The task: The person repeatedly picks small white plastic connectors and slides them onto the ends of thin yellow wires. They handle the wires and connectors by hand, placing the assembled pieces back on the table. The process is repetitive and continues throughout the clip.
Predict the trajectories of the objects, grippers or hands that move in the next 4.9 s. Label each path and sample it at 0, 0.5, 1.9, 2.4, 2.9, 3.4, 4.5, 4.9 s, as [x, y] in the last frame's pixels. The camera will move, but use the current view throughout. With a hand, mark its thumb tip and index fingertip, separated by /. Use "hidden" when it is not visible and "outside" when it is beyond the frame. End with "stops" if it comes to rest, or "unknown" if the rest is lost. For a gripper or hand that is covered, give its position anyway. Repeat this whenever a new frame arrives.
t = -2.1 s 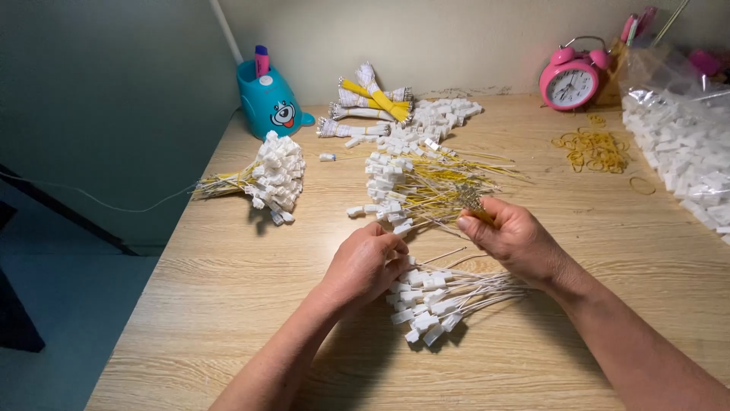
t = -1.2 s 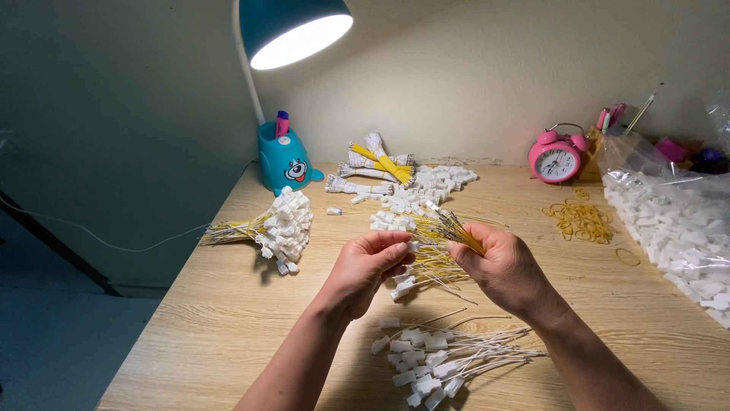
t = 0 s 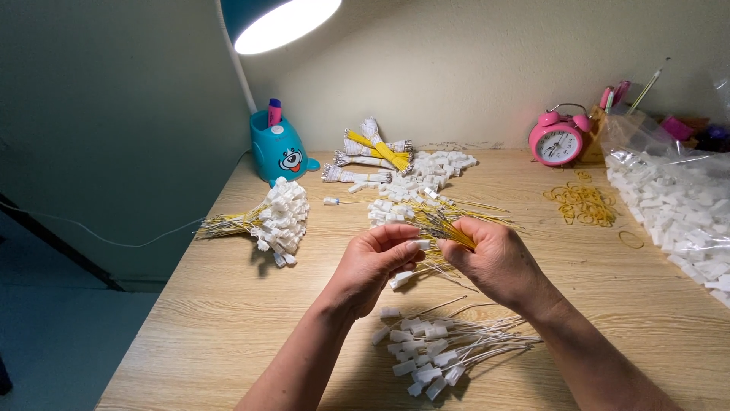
white connector with wire: [390, 313] [390, 313] [390, 313] [390, 313] [390, 313] [390, 313] [395, 310] [401, 261]
left hand: [419, 245]/[418, 230] [422, 246]/[421, 234] [412, 228]/[413, 229] [413, 233]/[415, 235] [413, 232]/[415, 239] [417, 236]/[418, 241] [388, 311]/[392, 304] [389, 271]/[397, 259]
right hand: [449, 250]/[447, 254] [442, 248]/[444, 255] [436, 234]/[442, 251] [440, 230]/[443, 249] [433, 241]/[436, 245] [435, 242]/[439, 248] [430, 256]/[434, 266] [437, 248]/[441, 255]

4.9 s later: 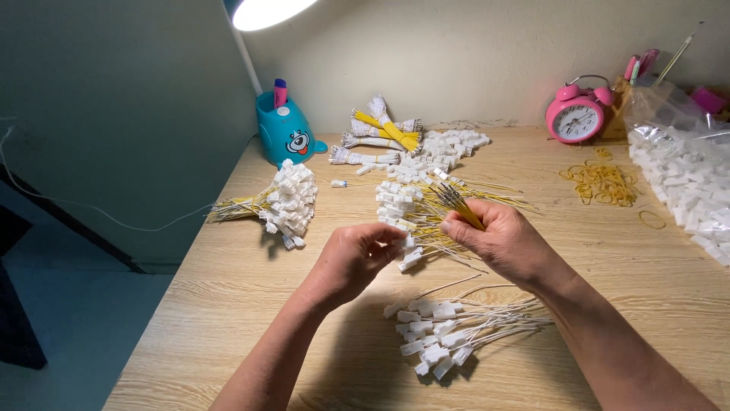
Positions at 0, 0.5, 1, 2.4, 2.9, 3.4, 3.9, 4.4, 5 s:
bundle of yellow wires: [465, 211] [474, 206] [471, 208] [464, 214] [511, 192] [499, 194] [459, 221] [468, 213] [462, 217]
white connector with wire: [407, 241] [423, 221] [422, 223] [433, 229] [421, 222] hidden hidden hidden hidden
left hand: [396, 251]/[403, 240] [421, 231]/[424, 213] [420, 234]/[422, 215] [430, 236]/[432, 220] [418, 228]/[421, 213] [406, 213]/[397, 188] [428, 217]/[427, 214] [426, 226]/[427, 222] [388, 316]/[390, 300]
right hand: [444, 228]/[447, 235] [455, 225]/[458, 234] [454, 227]/[458, 236] [445, 228]/[452, 240] [491, 188]/[485, 210] [480, 189]/[479, 207] [438, 222]/[444, 245] [448, 221]/[455, 230] [446, 225]/[451, 234]

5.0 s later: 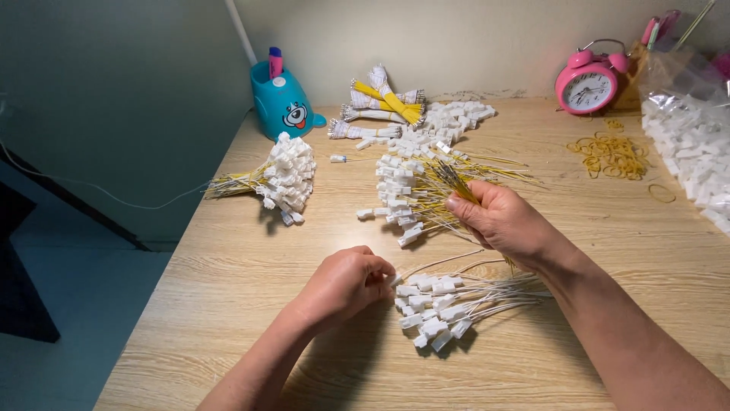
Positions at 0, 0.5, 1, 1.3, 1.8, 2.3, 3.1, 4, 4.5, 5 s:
bundle of yellow wires: [463, 191] [472, 184] [477, 184] [476, 188] [475, 188] [470, 190] [464, 193] stops
white connector with wire: [394, 279] [406, 201] [417, 197] [421, 202] [419, 203] [425, 201] stops
left hand: [386, 291]/[389, 275] [407, 213]/[408, 184] [424, 210]/[421, 190] [431, 214]/[427, 192] [428, 213]/[423, 195] [430, 214]/[426, 194] [430, 214]/[428, 196] [420, 201]/[427, 188] [423, 207]/[426, 191] [425, 209]/[428, 193]
right hand: [446, 199]/[451, 209] [453, 197]/[453, 202] [463, 201]/[473, 213] [466, 202]/[472, 214] [465, 202]/[470, 211] [456, 200]/[469, 210] [454, 204]/[466, 211] [455, 202]/[466, 208] [458, 206]/[459, 205] [451, 206]/[451, 204]

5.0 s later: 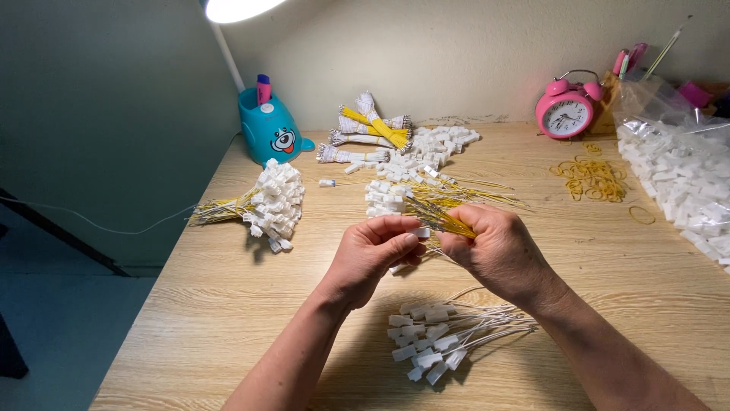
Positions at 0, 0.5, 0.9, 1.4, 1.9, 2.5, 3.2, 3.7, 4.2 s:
bundle of yellow wires: [455, 225] [492, 198] [534, 184] [529, 176] [512, 187] [477, 212] stops
white connector with wire: [420, 233] [397, 215] hidden hidden hidden hidden hidden hidden hidden
left hand: [416, 238]/[419, 221] [396, 218]/[398, 203] [397, 220]/[395, 203] [419, 297]/[423, 289] [425, 321]/[418, 308] [428, 222]/[430, 210] [427, 219]/[426, 218] [411, 216]/[415, 203] [413, 219]/[414, 198]
right hand: [443, 235]/[443, 233] [471, 198]/[471, 212] [511, 177]/[504, 179] [511, 172]/[496, 175] [488, 181]/[477, 207] [452, 220]/[458, 237] [450, 216]/[455, 224] [453, 219]/[466, 235] [451, 227]/[465, 240]

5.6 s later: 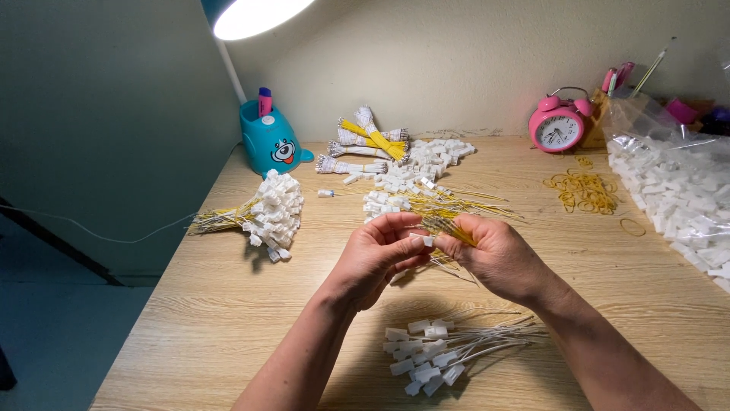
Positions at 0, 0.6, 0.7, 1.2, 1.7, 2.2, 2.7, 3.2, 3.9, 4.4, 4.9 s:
bundle of yellow wires: [459, 233] [459, 232] [460, 234] [457, 233] [504, 201] [470, 221] [460, 228] [479, 213] [483, 216] [482, 219] [478, 225]
white connector with wire: [423, 240] [424, 240] [425, 242] [425, 242] [389, 224] hidden hidden hidden hidden hidden hidden
white connector with wire: [419, 326] [419, 326] [419, 326] [419, 326] [419, 326] [419, 326] [419, 326] [419, 326] [414, 286] [411, 230] [415, 234]
left hand: [423, 240]/[418, 217] [423, 241]/[419, 219] [426, 242]/[422, 221] [426, 240]/[419, 217] [388, 224]/[381, 208] [410, 218]/[405, 206] [419, 229]/[422, 225] [408, 311]/[414, 298] [411, 297]/[415, 284] [403, 216]/[414, 221] [406, 220]/[419, 226]
right hand: [438, 241]/[449, 255] [441, 244]/[445, 250] [441, 245]/[445, 252] [436, 242]/[440, 248] [485, 200]/[484, 212] [452, 225]/[455, 241] [443, 226]/[450, 251] [456, 214]/[463, 230] [460, 219]/[466, 237] [465, 231]/[471, 243] [462, 237]/[467, 246]

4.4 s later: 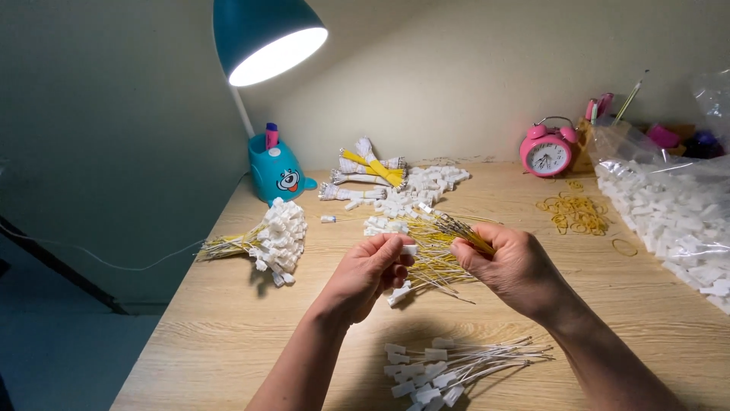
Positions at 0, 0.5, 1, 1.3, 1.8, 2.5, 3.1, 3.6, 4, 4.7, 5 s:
bundle of yellow wires: [474, 239] [471, 244] [469, 244] [467, 245] [469, 245] [468, 247] [460, 251] [460, 252] [457, 254] [478, 230] [518, 208]
white connector with wire: [408, 250] [412, 254] [415, 256] [416, 256] [415, 256] [415, 257] [422, 260] [422, 259] [423, 260] [399, 248] [383, 239]
left hand: [400, 237]/[411, 241] [403, 240]/[416, 246] [405, 242]/[420, 248] [407, 243]/[421, 248] [405, 243]/[420, 247] [405, 244]/[421, 249] [411, 246]/[424, 251] [412, 246]/[423, 250] [415, 247]/[424, 252] [395, 235]/[402, 238] [381, 231]/[383, 229]
right hand: [458, 250]/[465, 261] [456, 256]/[461, 264] [456, 256]/[462, 264] [455, 258]/[462, 267] [455, 259]/[464, 271] [454, 259]/[463, 267] [446, 262]/[461, 271] [449, 264]/[459, 271] [446, 263]/[452, 268] [459, 226]/[452, 251] [497, 204]/[488, 211]

